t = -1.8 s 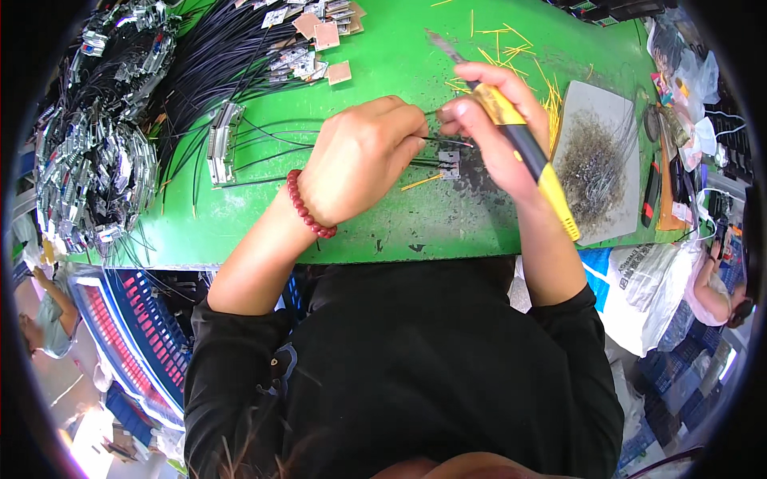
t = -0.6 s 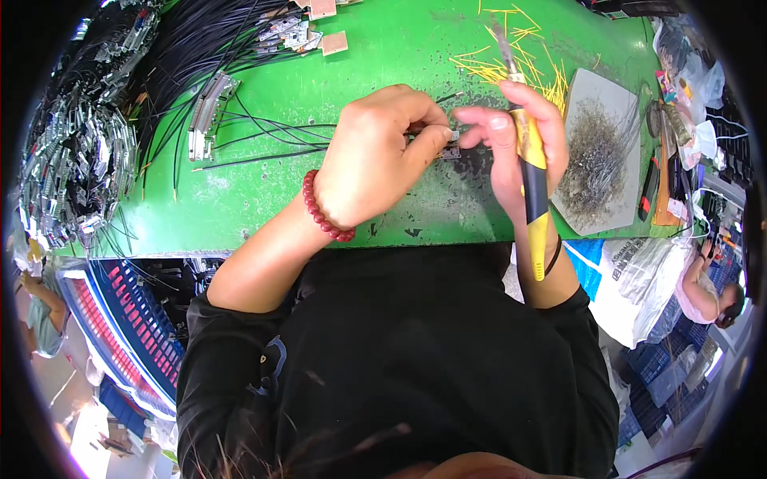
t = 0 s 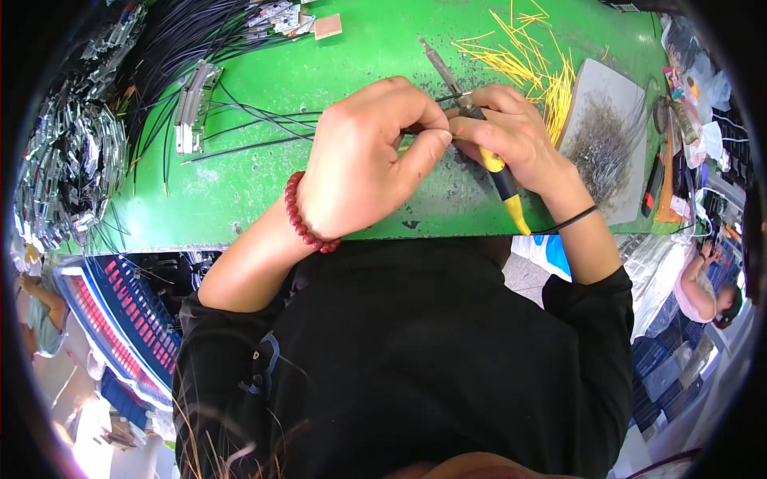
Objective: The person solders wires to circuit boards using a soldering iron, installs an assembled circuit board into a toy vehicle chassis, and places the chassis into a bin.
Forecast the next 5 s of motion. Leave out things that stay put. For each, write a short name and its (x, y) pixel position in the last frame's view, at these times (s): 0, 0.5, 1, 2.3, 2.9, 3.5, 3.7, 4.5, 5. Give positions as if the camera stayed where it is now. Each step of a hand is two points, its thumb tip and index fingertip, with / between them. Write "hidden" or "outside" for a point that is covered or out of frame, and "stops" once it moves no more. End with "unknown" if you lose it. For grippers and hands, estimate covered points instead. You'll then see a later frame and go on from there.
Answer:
yellow and black soldering iron: (487, 148) (485, 162) (629, 247) (638, 251) (543, 204) (539, 200) (542, 200) (540, 197) (536, 195)
bunch of black wires with silver strips: (273, 125) (294, 112) (320, 101) (326, 107) (297, 112) stops
right hand: (464, 141)/(446, 126) (458, 149)/(461, 114) (634, 228)/(625, 200) (645, 244)/(637, 234) (512, 189)/(520, 175) (507, 188)/(514, 174) (517, 186)/(523, 173) (517, 183)/(523, 169) (506, 184)/(514, 168)

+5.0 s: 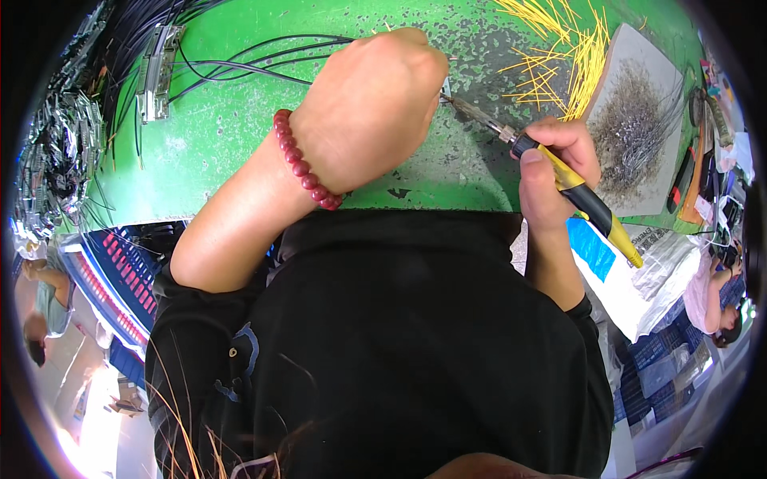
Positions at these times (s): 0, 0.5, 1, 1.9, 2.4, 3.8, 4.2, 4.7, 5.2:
yellow and black soldering iron: (557, 171) (574, 139) (517, 95) (525, 116) (534, 114) (641, 229) (656, 240) (657, 241) (595, 192)
bunch of black wires with silver strips: (258, 65) (258, 60) (253, 61) (252, 59) (249, 62) (269, 52) (304, 48) (301, 49) (255, 60)
left hand: (422, 84)/(408, 85) (421, 85)/(410, 86) (425, 95)/(418, 86) (422, 92)/(413, 82) (421, 96)/(410, 85) (419, 91)/(412, 92) (410, 95)/(411, 94) (419, 96)/(416, 91) (424, 93)/(411, 95)
right hand: (521, 153)/(533, 134) (528, 103)/(536, 67) (481, 68)/(460, 32) (473, 91)/(486, 49) (481, 84)/(491, 46) (651, 215)/(636, 167) (660, 213)/(660, 212) (661, 215)/(662, 216) (571, 173)/(578, 156)

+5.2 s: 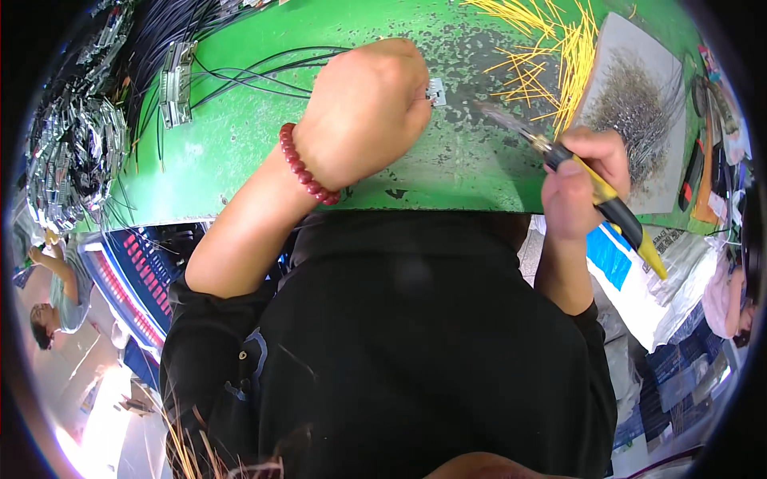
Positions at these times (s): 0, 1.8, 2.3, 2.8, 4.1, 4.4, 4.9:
yellow and black soldering iron: (590, 182) (568, 170) (563, 166) (561, 165) (564, 164) (553, 144) (553, 148)
small gray circuit board: (436, 92) (437, 88) (438, 89) (438, 89) (439, 89) (436, 89) (451, 99)
bunch of black wires with silver strips: (261, 74) (265, 73) (266, 75) (267, 76) (268, 76) (270, 72) (231, 76)
left hand: (415, 98)/(402, 100) (416, 94)/(408, 92) (413, 88)/(409, 88) (420, 95)/(417, 92) (416, 91)/(415, 86) (410, 96)/(407, 95) (408, 29)/(397, 10)
right hand: (562, 164)/(570, 148) (537, 148)/(546, 133) (533, 144)/(542, 129) (526, 143)/(537, 129) (531, 140)/(544, 126) (513, 123)/(539, 96) (525, 118)/(530, 90)

